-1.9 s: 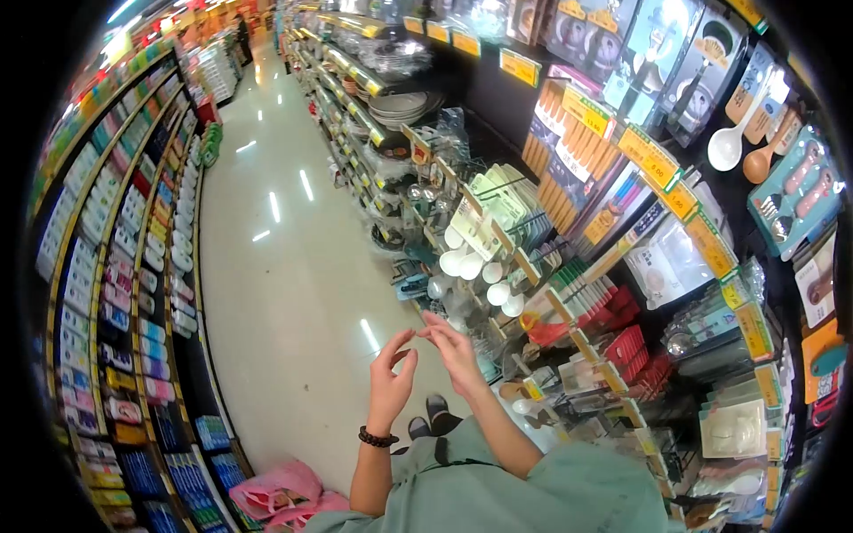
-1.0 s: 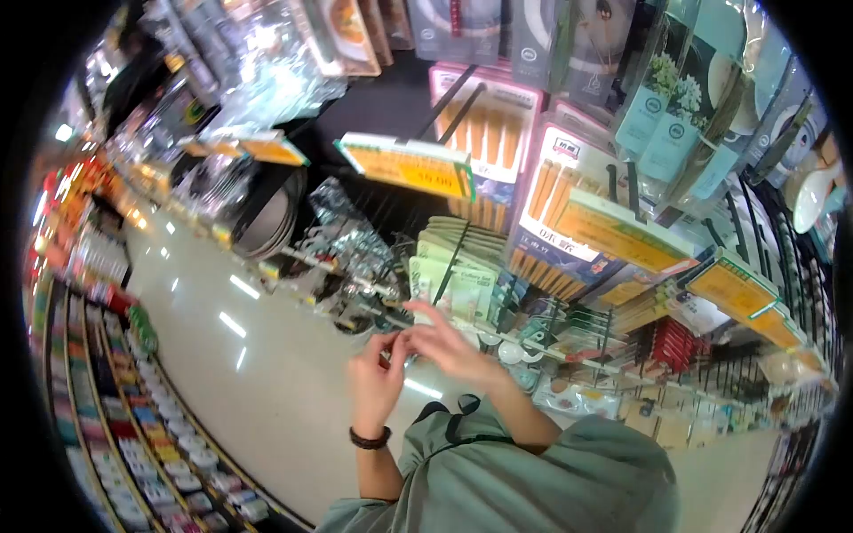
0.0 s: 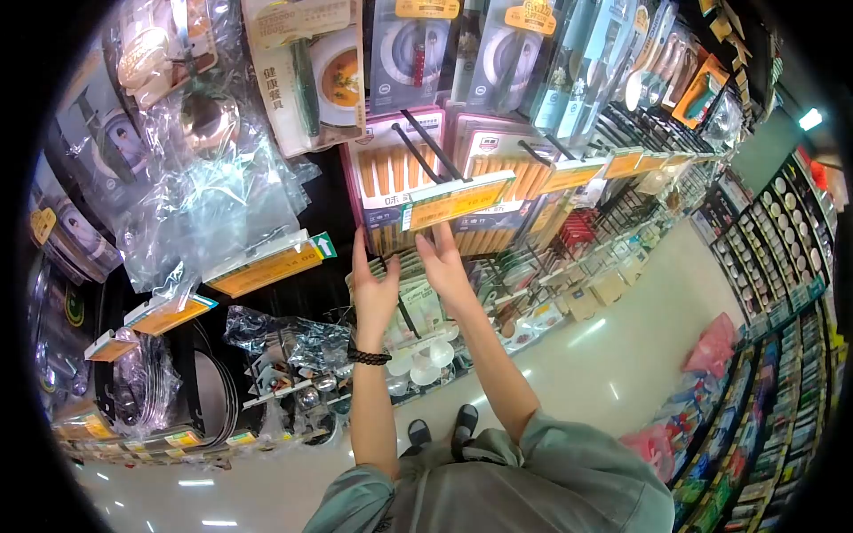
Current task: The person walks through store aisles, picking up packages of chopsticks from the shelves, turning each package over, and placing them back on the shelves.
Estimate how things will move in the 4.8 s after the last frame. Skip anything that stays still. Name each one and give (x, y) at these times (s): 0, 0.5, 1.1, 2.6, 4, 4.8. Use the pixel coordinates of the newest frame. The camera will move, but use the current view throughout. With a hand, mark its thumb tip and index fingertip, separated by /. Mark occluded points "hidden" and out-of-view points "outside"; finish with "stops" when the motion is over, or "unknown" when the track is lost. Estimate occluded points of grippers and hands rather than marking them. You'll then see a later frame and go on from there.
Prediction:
pink-edged pack of bamboo chopsticks: (399, 187) (406, 239) (493, 341) (739, 376) (748, 271) (747, 240)
left hand: (392, 258)/(356, 228) (381, 319)/(372, 294) (467, 420)/(451, 391) (725, 387)/(726, 376) (742, 279)/(740, 273) (744, 244)/(741, 239)
right hand: (418, 238)/(434, 205) (448, 281)/(448, 260) (528, 407)/(523, 381) (730, 390)/(725, 386) (745, 280)/(742, 279) (747, 246)/(743, 244)

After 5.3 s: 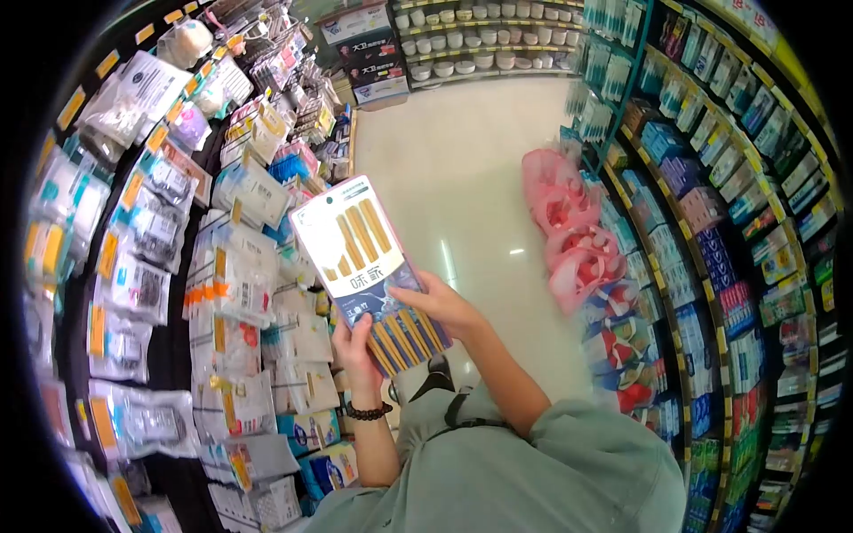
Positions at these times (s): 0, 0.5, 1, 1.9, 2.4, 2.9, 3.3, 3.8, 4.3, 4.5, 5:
pink-edged pack of bamboo chopsticks: (369, 277) (408, 129) (407, 81) (407, 32) (387, 27) (374, 23) (370, 19) (354, 17) (333, 11) (329, 9) (322, 10)
left hand: (362, 317)/(362, 298) (395, 130)/(398, 126) (402, 77)/(401, 76) (405, 27)/(405, 27) (383, 19)/(382, 21) (371, 17)/(370, 19) (369, 15)/(365, 17) (354, 13)/(350, 15) (341, 9)/(329, 8) (337, 9)/(325, 6) (327, 12)/(319, 9)
right hand: (391, 290)/(380, 283) (415, 119)/(414, 120) (416, 68)/(414, 72) (416, 20)/(413, 24) (393, 18)/(392, 22) (379, 13)/(378, 17) (375, 10)/(374, 14) (359, 8)/(357, 12) (337, 6)/(335, 7) (332, 4)/(330, 5) (327, 9)/(326, 8)

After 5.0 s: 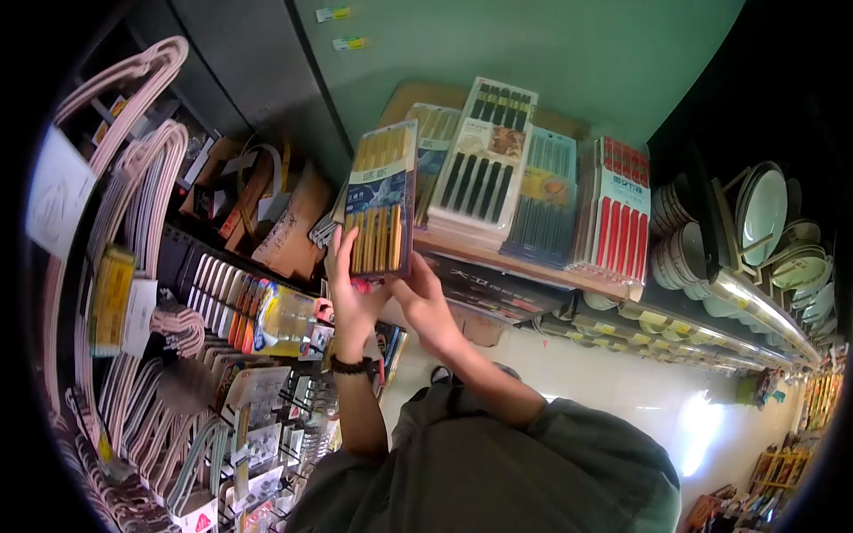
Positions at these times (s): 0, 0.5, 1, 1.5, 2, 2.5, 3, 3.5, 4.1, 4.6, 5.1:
pink-edged pack of bamboo chopsticks: (380, 195) (409, 149) (410, 152) (405, 159) (405, 159) hidden hidden hidden hidden hidden hidden
left hand: (390, 272)/(351, 228) (404, 193)/(390, 168) (399, 194)/(380, 159) (337, 348)/(321, 333) outside/(474, 528) outside outside outside unknown
right hand: (390, 281)/(387, 244) (380, 250)/(369, 249) (368, 249)/(362, 249) (355, 302)/(340, 314) (360, 465)/(338, 454) outside outside outside outside outside unknown

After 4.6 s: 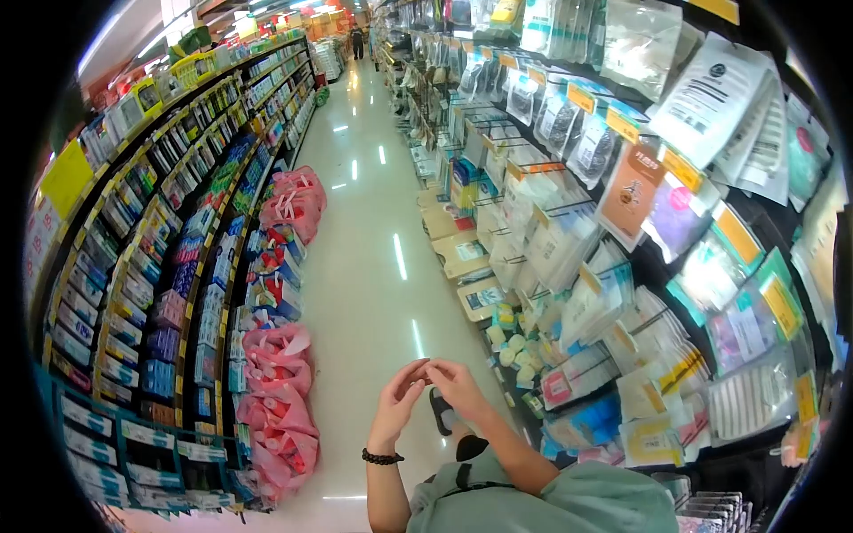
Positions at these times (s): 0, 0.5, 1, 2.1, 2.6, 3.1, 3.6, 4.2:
left hand: (424, 384)/(424, 361) (349, 248)/(344, 236) (345, 204)/(342, 197) (343, 121)/(342, 118) (344, 103)/(343, 101) (355, 90)/(356, 89) (358, 80)/(360, 79) (363, 69)/(363, 69)
right hand: (428, 369)/(417, 373) (361, 239)/(355, 239) (347, 199)/(345, 196) (343, 121)/(343, 119) (346, 102)/(345, 101) (357, 90)/(358, 89) (362, 79)/(361, 80) (365, 68)/(364, 69)

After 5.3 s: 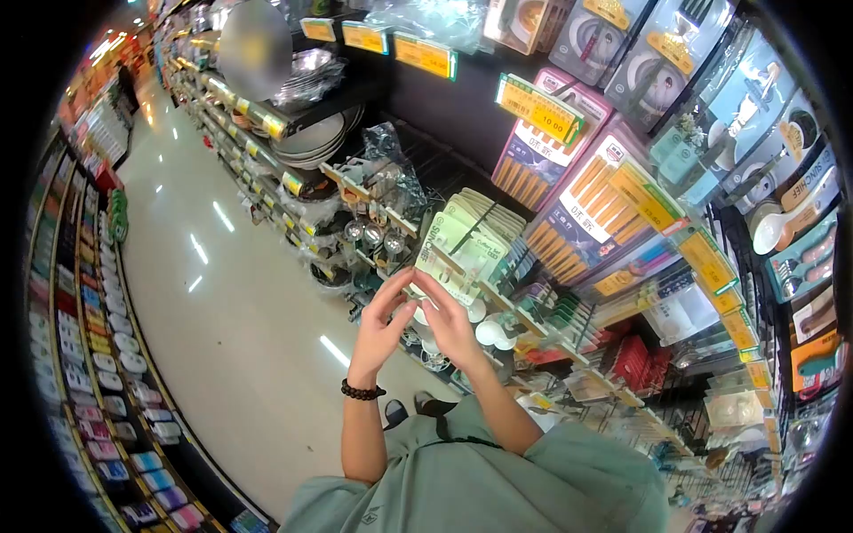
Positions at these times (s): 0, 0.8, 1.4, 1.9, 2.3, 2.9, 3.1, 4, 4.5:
pink-edged pack of bamboo chopsticks: (548, 141) (543, 143) (541, 157) (527, 166) (493, 186) (508, 344) (526, 451) outside outside
left hand: (413, 306)/(412, 274) (497, 203)/(483, 160) (489, 183)/(488, 154) (461, 188)/(471, 169) (415, 225)/(426, 197) (410, 373)/(430, 338) (430, 445)/(459, 422) outside outside
right hand: (421, 305)/(418, 273) (508, 197)/(547, 197) (501, 200)/(536, 200) (494, 235)/(524, 220) (458, 277)/(497, 257) (439, 437)/(475, 413) (480, 495)/(509, 475) outside outside

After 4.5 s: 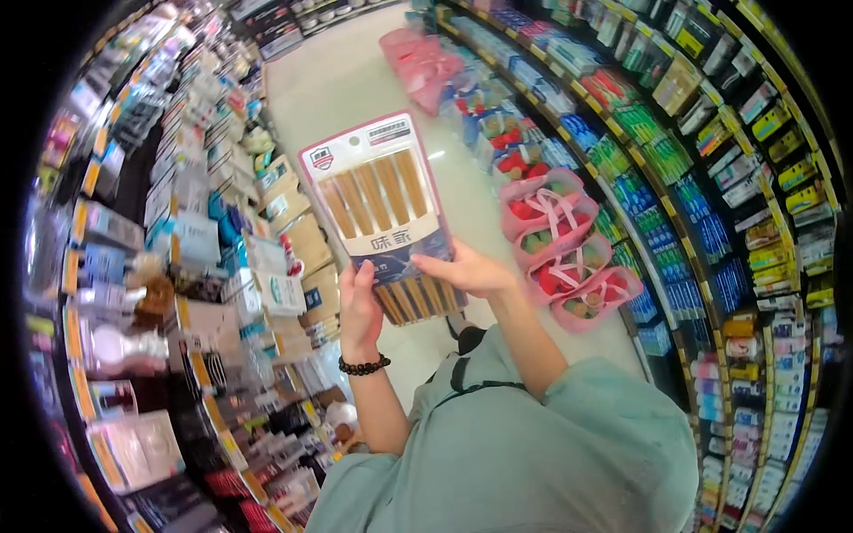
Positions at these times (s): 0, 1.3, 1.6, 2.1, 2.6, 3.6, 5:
pink-edged pack of bamboo chopsticks: (386, 229) (278, 46) (294, 26) (281, 8) (275, 6) outside outside
left hand: (365, 262)/(373, 240) (259, 55)/(274, 51) (276, 32)/(291, 31) (268, 12)/(277, 13) (264, 10)/(273, 10) (246, 3)/(253, 2) outside
right hand: (411, 259)/(400, 251) (282, 46)/(281, 53) (298, 26)/(297, 32) (285, 6)/(284, 12) (279, 5)/(279, 10) outside/(258, 3) outside

